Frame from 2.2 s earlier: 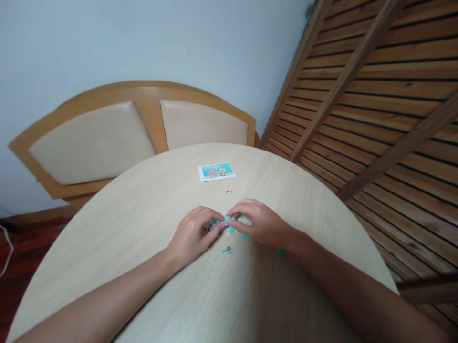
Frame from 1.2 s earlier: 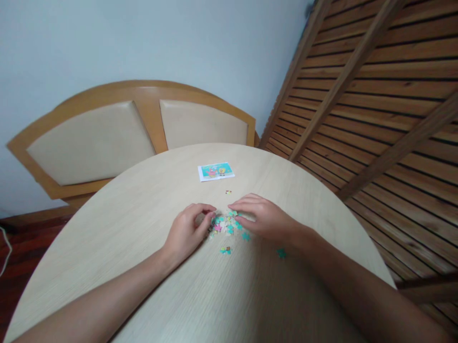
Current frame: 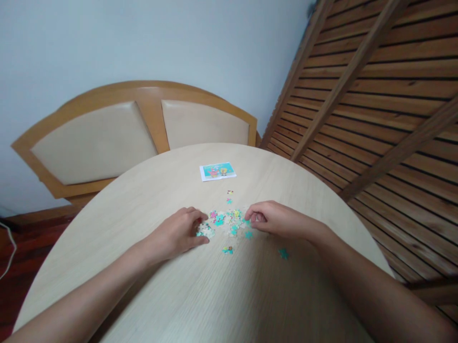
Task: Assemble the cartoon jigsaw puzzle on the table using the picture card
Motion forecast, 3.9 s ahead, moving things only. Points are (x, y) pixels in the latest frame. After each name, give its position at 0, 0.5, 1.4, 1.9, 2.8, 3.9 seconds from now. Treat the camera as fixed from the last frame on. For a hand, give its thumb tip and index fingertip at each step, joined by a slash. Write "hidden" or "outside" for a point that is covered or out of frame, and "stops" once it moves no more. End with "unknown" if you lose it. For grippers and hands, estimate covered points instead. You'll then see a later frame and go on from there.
pile of small cartoon jigsaw pieces: (226, 223) (224, 224) (224, 232) (227, 226) (231, 228) (233, 225)
left hand: (207, 238)/(208, 220) (206, 239)/(201, 228) (213, 236)/(222, 228) (223, 230)/(223, 229) (220, 229)/(226, 228) (228, 244)/(233, 228)
right hand: (254, 225)/(247, 226) (239, 225)/(233, 223) (221, 247)/(217, 232) (220, 230)/(227, 231) (240, 222)/(236, 220) (242, 233)/(234, 214)

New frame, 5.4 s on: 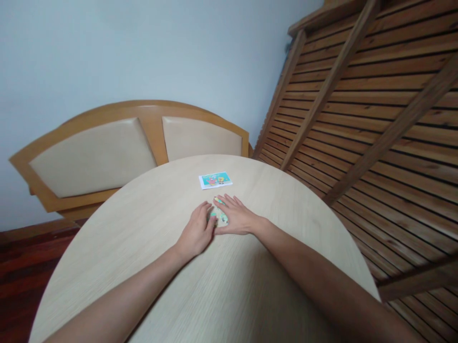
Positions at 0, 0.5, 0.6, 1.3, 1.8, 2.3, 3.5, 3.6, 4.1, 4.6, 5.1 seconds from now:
pile of small cartoon jigsaw pieces: (218, 216) (218, 226) (208, 226) (166, 211) (157, 202) (166, 201) (159, 207) stops
left hand: (214, 216)/(214, 206) (230, 235)/(224, 210) (233, 235)/(229, 215) (187, 204)/(185, 197) (154, 187)/(161, 191) (180, 200)/(175, 191) (213, 218)/(213, 204) (213, 217)/(213, 204) (213, 218)/(213, 204) (195, 206)/(190, 195) (177, 200)/(165, 193)
right hand: (212, 236)/(213, 202) (233, 194)/(227, 197) (240, 191)/(235, 195) (179, 242)/(198, 203) (150, 222)/(159, 192) (226, 211)/(227, 196) (228, 220)/(227, 201) stops

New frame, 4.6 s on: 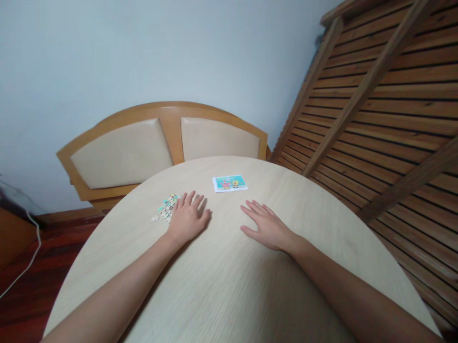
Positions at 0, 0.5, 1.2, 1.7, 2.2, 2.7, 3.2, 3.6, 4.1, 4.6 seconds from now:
pile of small cartoon jigsaw pieces: (168, 208) (171, 205) (205, 218) (232, 232) (229, 234) (235, 233) stops
left hand: (207, 210)/(203, 197) (190, 201)/(179, 193) (215, 218)/(213, 205) (225, 222)/(230, 210) (210, 233)/(214, 224) (221, 231)/(224, 229) (221, 233)/(224, 230) (226, 227)/(227, 230) (234, 227)/(232, 233) (213, 221)/(214, 225)
right hand: (241, 228)/(242, 207) (242, 228)/(242, 207) (241, 228)/(241, 208) (244, 220)/(235, 212) (232, 249)/(226, 222) (249, 239)/(238, 220) (253, 231)/(245, 223) (250, 228)/(243, 223) (239, 228)/(238, 229) (262, 219)/(258, 222)

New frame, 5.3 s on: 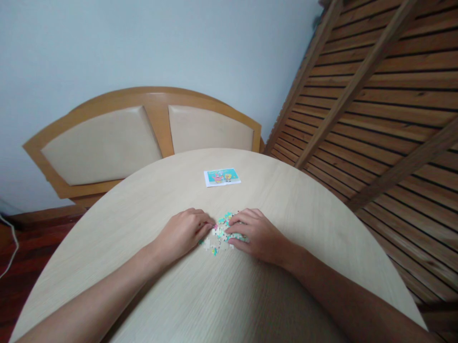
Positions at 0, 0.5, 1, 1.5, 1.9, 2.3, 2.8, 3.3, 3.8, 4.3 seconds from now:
left hand: (212, 225)/(215, 229) (217, 230)/(220, 231) (216, 224)/(212, 230) (208, 225)/(210, 228) (213, 246)/(216, 240) (212, 237)/(215, 242) (216, 238)/(218, 244) (214, 246)/(216, 247) (212, 238)/(216, 245) (205, 247)/(208, 242)
right hand: (229, 242)/(226, 235) (231, 227)/(230, 226) (232, 229)/(230, 229) (233, 249)/(229, 239) (233, 246)/(233, 247) (233, 246)/(235, 249) (236, 254)/(235, 249) (230, 269)/(228, 261) (233, 260)/(233, 259) (229, 256)/(230, 254)

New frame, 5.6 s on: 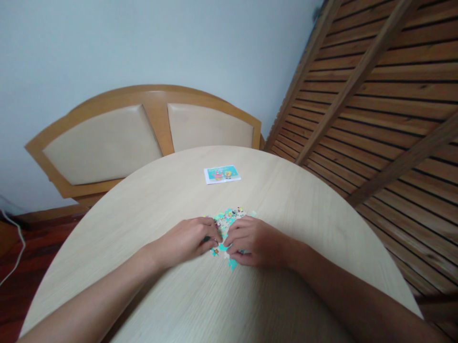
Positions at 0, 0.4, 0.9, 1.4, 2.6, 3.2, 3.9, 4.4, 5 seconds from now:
pile of small cartoon jigsaw pieces: (225, 231) (225, 230) (225, 231) (225, 231) (232, 232) stops
left hand: (217, 242)/(219, 249) (217, 247)/(221, 247) (212, 244)/(214, 247) (210, 244)/(212, 249) (216, 227)/(220, 228) (216, 225)/(221, 227) (233, 249)/(237, 249) (230, 243)/(238, 228) (231, 241)/(238, 227)
right hand: (230, 254)/(231, 257) (232, 255)/(232, 254) (231, 251)/(234, 254) (234, 250)/(234, 253) (248, 217)/(246, 215) (251, 216)/(249, 221) (243, 216)/(241, 215) (245, 213)/(239, 210) (241, 223)/(233, 218)

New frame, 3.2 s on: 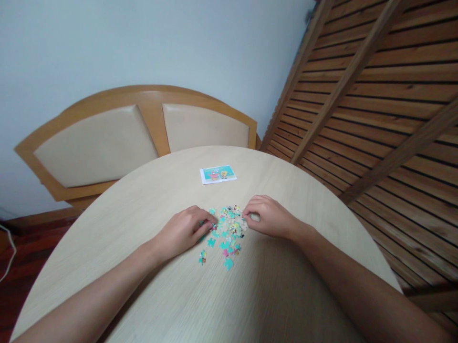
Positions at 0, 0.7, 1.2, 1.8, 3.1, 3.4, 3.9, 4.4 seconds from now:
left hand: (211, 224)/(217, 226) (229, 248)/(233, 248) (226, 242)/(233, 227) (226, 240)/(233, 226) (219, 232)/(219, 229) (223, 237)/(227, 235) (223, 236)/(225, 235) (220, 231)/(222, 233)
right hand: (247, 215)/(245, 220) (239, 215)/(237, 215) (241, 212)/(235, 209) (236, 222)/(229, 218) (231, 228)/(230, 227) (230, 225)/(231, 227) (233, 217)/(233, 217) (232, 223)/(233, 226)

